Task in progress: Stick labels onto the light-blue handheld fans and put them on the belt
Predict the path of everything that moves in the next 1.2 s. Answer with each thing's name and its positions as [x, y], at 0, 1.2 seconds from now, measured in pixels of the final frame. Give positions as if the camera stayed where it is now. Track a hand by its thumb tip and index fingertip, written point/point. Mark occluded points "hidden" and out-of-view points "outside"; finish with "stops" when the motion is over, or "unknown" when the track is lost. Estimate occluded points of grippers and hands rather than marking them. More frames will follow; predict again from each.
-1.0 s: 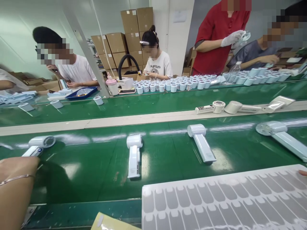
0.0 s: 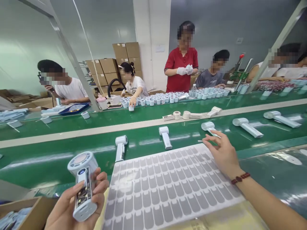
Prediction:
light-blue handheld fan: [83, 185] outside
small grey label: [201, 141] [138, 220]
left hand: [84, 188]/[95, 169] [136, 212]/[132, 210]
right hand: [203, 140]/[207, 133] outside/[140, 221]

